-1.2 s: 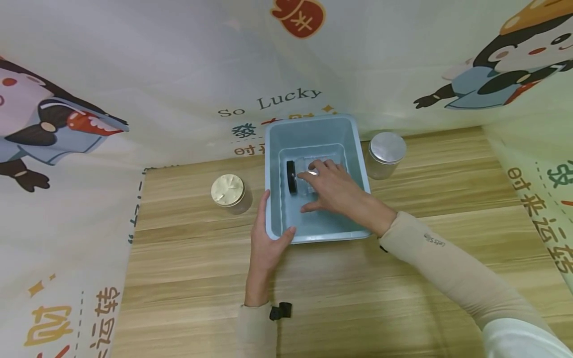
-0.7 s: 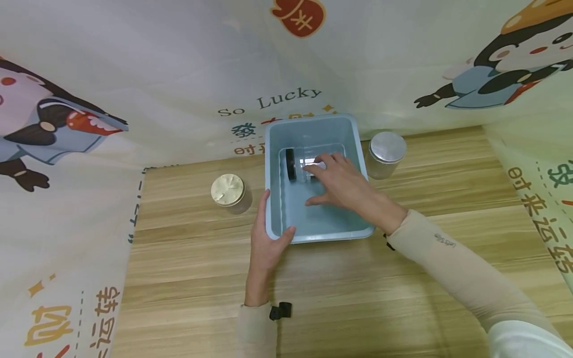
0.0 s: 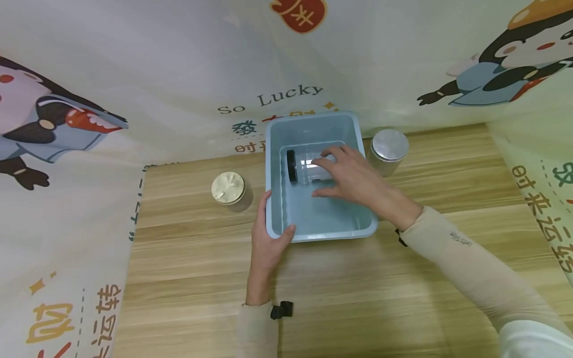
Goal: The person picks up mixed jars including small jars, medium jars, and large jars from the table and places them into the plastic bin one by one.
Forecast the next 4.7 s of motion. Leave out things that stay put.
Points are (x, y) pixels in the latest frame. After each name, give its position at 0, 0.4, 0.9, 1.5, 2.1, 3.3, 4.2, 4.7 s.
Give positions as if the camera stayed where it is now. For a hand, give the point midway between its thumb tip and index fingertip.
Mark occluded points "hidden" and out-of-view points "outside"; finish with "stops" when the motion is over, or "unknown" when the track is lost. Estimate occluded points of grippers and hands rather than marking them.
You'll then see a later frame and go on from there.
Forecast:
right hand: (305, 179) (308, 175) (311, 175) (319, 168) (334, 162) (358, 153) (376, 152) (384, 149)

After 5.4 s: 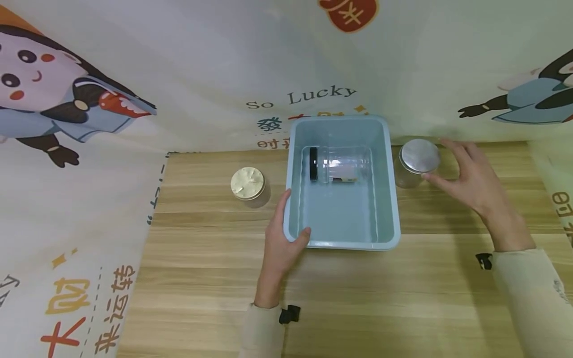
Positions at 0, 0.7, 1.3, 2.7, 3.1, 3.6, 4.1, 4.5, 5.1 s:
right hand: (415, 161) (412, 161) (409, 162) (404, 157) (405, 159) (404, 159) (403, 159) (403, 159) (407, 159)

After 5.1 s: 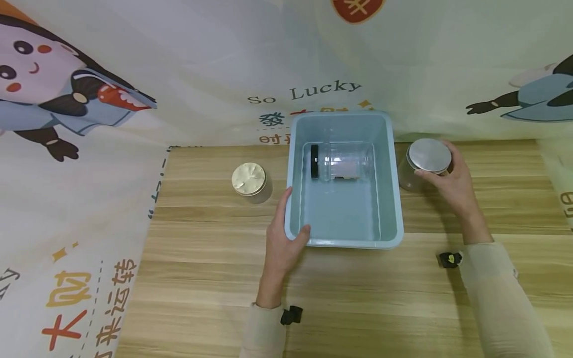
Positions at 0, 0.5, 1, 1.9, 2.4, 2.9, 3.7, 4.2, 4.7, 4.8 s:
clear jar with silver lid: (424, 165) (429, 168) (433, 168) (445, 166) (445, 166) (447, 165) (451, 165) (451, 164) (446, 164) (445, 164)
right hand: (412, 157) (417, 157) (420, 157) (435, 155) (435, 157) (437, 156) (442, 154) (444, 154) (435, 154) (434, 154)

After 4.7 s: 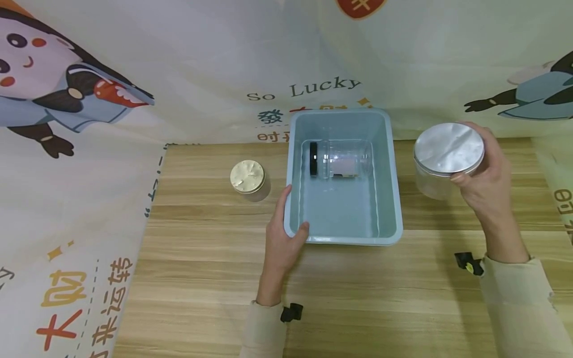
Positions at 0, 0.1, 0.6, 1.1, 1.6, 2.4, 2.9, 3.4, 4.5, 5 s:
clear jar with silver lid: (445, 161) (444, 162) (443, 160) (438, 161) (434, 162) (416, 163) (402, 163) (390, 163) (362, 174) (350, 186)
right hand: (434, 152) (433, 151) (431, 152) (425, 152) (421, 153) (401, 156) (382, 159) (369, 161) (342, 173) (331, 184)

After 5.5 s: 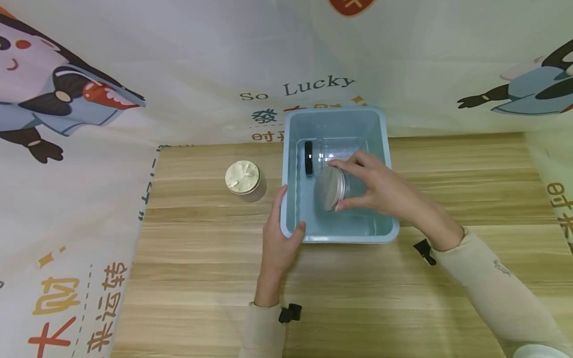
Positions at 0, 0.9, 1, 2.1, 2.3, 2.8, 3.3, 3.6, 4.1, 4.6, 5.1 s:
clear jar with silver lid: (343, 188) (340, 197) (340, 196) (338, 199) (338, 201) (338, 203) (338, 205) (333, 216) (335, 211) stops
right hand: (324, 188) (319, 196) (319, 195) (311, 198) (310, 200) (309, 202) (311, 204) (312, 202) (315, 202) (316, 202) (318, 197)

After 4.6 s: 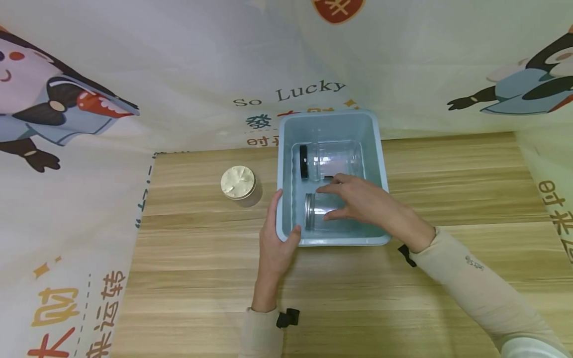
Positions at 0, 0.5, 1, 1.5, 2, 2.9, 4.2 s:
left hand: (284, 205) (284, 202) (277, 203) (271, 204) (261, 203) (247, 206) (237, 205)
right hand: (311, 205) (313, 200) (318, 194) (322, 189) (339, 182) (363, 176) (367, 184)

